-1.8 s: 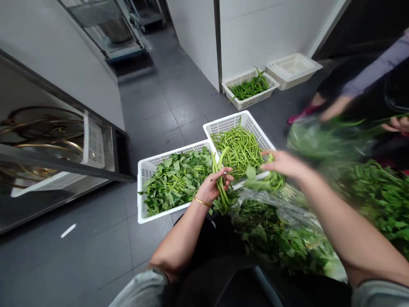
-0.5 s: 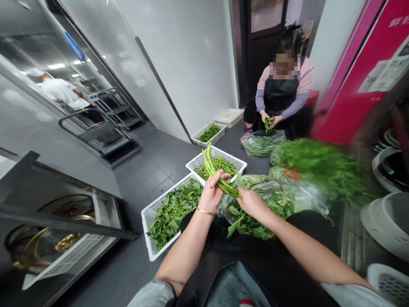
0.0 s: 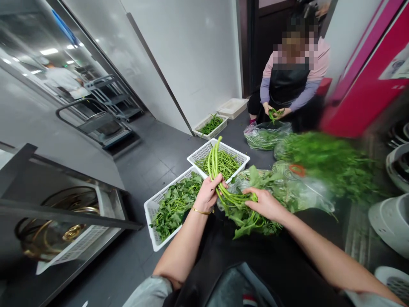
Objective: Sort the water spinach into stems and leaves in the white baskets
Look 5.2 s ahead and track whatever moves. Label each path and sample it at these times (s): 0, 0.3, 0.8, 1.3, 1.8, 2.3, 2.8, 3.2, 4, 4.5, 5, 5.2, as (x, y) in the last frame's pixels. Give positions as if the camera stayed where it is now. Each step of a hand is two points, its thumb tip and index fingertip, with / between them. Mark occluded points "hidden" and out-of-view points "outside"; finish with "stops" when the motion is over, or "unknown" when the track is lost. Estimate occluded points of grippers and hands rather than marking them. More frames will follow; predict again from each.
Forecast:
loose bunch of water spinach stems: (219, 183) (225, 188) (211, 183) (226, 189) (232, 191) (210, 193) (196, 180) (197, 185) (198, 189) (203, 192) (217, 198) (219, 196)
handful of water spinach leaves: (252, 215) (247, 219) (269, 200) (266, 219) (262, 218) (299, 215) (291, 214) (263, 218) (266, 199) (270, 202) (253, 214) (254, 206)
left hand: (224, 175)/(224, 181) (232, 180)/(230, 186) (218, 178)/(217, 185) (238, 190)/(234, 194) (244, 193)/(243, 193) (216, 181)/(214, 187) (202, 178)/(204, 182) (204, 182)/(207, 185) (205, 182)/(209, 186) (210, 186)/(213, 190) (224, 191)/(229, 194) (222, 188)/(227, 190)
right hand: (248, 201)/(244, 194) (237, 208)/(233, 202) (256, 185)/(259, 185) (257, 208)/(261, 210) (252, 204)/(254, 205) (290, 196)/(289, 197) (285, 201)/(278, 201) (250, 206)/(251, 207) (253, 181)/(256, 182) (262, 185)/(266, 190) (238, 196)/(240, 201) (257, 176)/(254, 185)

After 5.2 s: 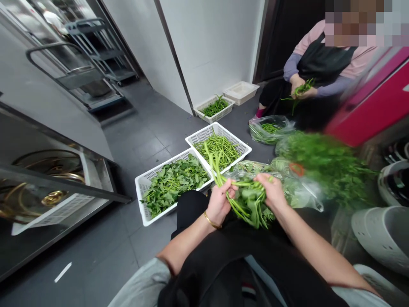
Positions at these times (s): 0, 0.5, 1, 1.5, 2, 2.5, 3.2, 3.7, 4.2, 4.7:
loose bunch of water spinach stems: (223, 186) (218, 188) (196, 183) (146, 202) (197, 177) (215, 177) (209, 178) (204, 179) (207, 180) (213, 181)
handful of water spinach leaves: (257, 201) (248, 210) (239, 200) (173, 170) hidden hidden hidden hidden hidden hidden
handful of water spinach leaves: hidden hidden hidden hidden hidden hidden hidden hidden (270, 174) (264, 185)
left hand: (229, 178)/(232, 181) (230, 186)/(227, 194) (202, 179)/(205, 188) (143, 191)/(146, 193) (203, 170)/(202, 172) (225, 172)/(219, 176) (219, 173)/(215, 177) (216, 172)/(210, 180) (219, 174)/(212, 182) (224, 177)/(216, 185)
right hand: (266, 172)/(259, 180) (232, 196)/(230, 198) (232, 183)/(235, 190) (180, 164)/(175, 157) (226, 190)/(226, 191) (257, 189)/(252, 182) (250, 181)/(252, 192) (250, 195)/(244, 193) (272, 174)/(270, 179) (272, 166)/(266, 176)

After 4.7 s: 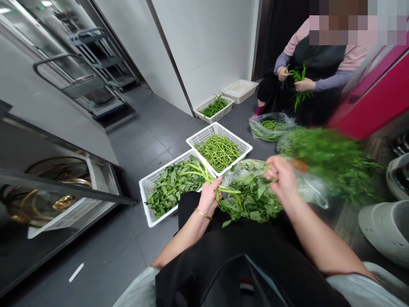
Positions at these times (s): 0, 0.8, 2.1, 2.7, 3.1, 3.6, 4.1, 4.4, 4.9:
loose bunch of water spinach stems: (212, 182) (197, 176) (208, 187) (208, 183) (182, 177) (181, 175) (188, 176) (188, 176) (191, 178)
handful of water spinach leaves: (262, 183) (271, 196) (265, 180) (247, 207) (250, 208) (236, 209) (237, 217) (263, 191) (242, 205)
left hand: (222, 177)/(216, 186) (194, 170)/(193, 178) (219, 183)/(215, 191) (215, 176)/(209, 182) (178, 165)/(176, 173) (176, 166)/(174, 173) (185, 169)/(184, 174) (184, 170)/(183, 175) (188, 172)/(187, 178)
right hand: (269, 164)/(264, 174) (256, 183)/(252, 183) (270, 155)/(265, 167) (241, 195)/(246, 203) (246, 201)/(246, 202) (227, 196)/(224, 198) (234, 199)/(237, 207) (264, 172)/(268, 181) (228, 187)/(229, 184)

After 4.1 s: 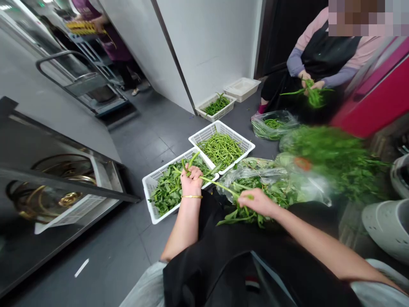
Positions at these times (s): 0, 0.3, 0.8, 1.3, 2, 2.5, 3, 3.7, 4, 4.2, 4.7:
loose bunch of water spinach stems: (192, 172) (192, 172) (194, 174) (195, 173) (207, 174) (202, 177) (111, 223) (118, 209) (153, 177) (191, 141) hidden
handful of water spinach leaves: (242, 212) (267, 187) (245, 201) (268, 189) (256, 189) (238, 205) (200, 173) (176, 164) hidden hidden hidden
left hand: (189, 165)/(188, 171) (188, 167)/(187, 172) (192, 169)/(191, 174) (192, 167)/(191, 173) (204, 166)/(202, 176) (199, 168)/(198, 177) (98, 216)/(105, 223) (112, 201)/(116, 208) (156, 169)/(155, 174) (194, 138)/(195, 140) (231, 167)/(230, 169)
right hand: (238, 195)/(241, 203) (268, 168)/(271, 178) (231, 184)/(232, 181) (273, 169)/(270, 176) (264, 165)/(261, 173) (228, 192)/(231, 198) (192, 166)/(196, 170) (171, 153)/(171, 153) (204, 159)/(203, 157) (253, 179)/(253, 181) (262, 208)/(263, 197)

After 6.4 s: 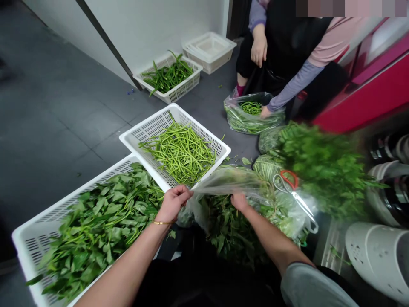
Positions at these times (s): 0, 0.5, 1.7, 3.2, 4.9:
clear plastic bag of water spinach: (230, 209) (228, 200) (221, 220) outside outside
tied bundle of water spinach: hidden (236, 208) (297, 256) hidden (222, 270)
red-handled scissors: (292, 190) (292, 190) (292, 190) hidden outside
left hand: (193, 191)/(186, 198) (191, 193)/(181, 199) (195, 188)/(189, 182) unknown
right hand: (230, 191)/(231, 186) (236, 176)/(237, 170) outside/(378, 288) unknown

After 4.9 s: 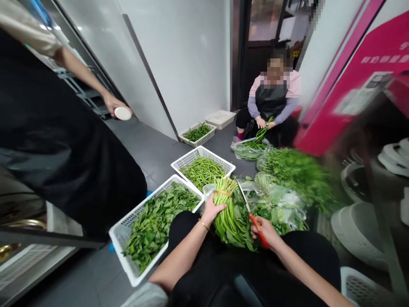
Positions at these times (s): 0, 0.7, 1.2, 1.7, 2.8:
tied bundle of water spinach: (228, 213) (227, 214) (226, 220) stops
red-handled scissors: (254, 220) (261, 228) (255, 235) (243, 234) (249, 231)
left hand: (226, 206)/(221, 196) (221, 206)/(223, 195) (223, 218)/(225, 207) (224, 220)/(223, 212) (221, 215)/(223, 210)
right hand: (250, 226)/(253, 226) (258, 228)/(260, 235) (249, 231)/(243, 221) (242, 240)/(240, 236) (246, 235)/(244, 232)

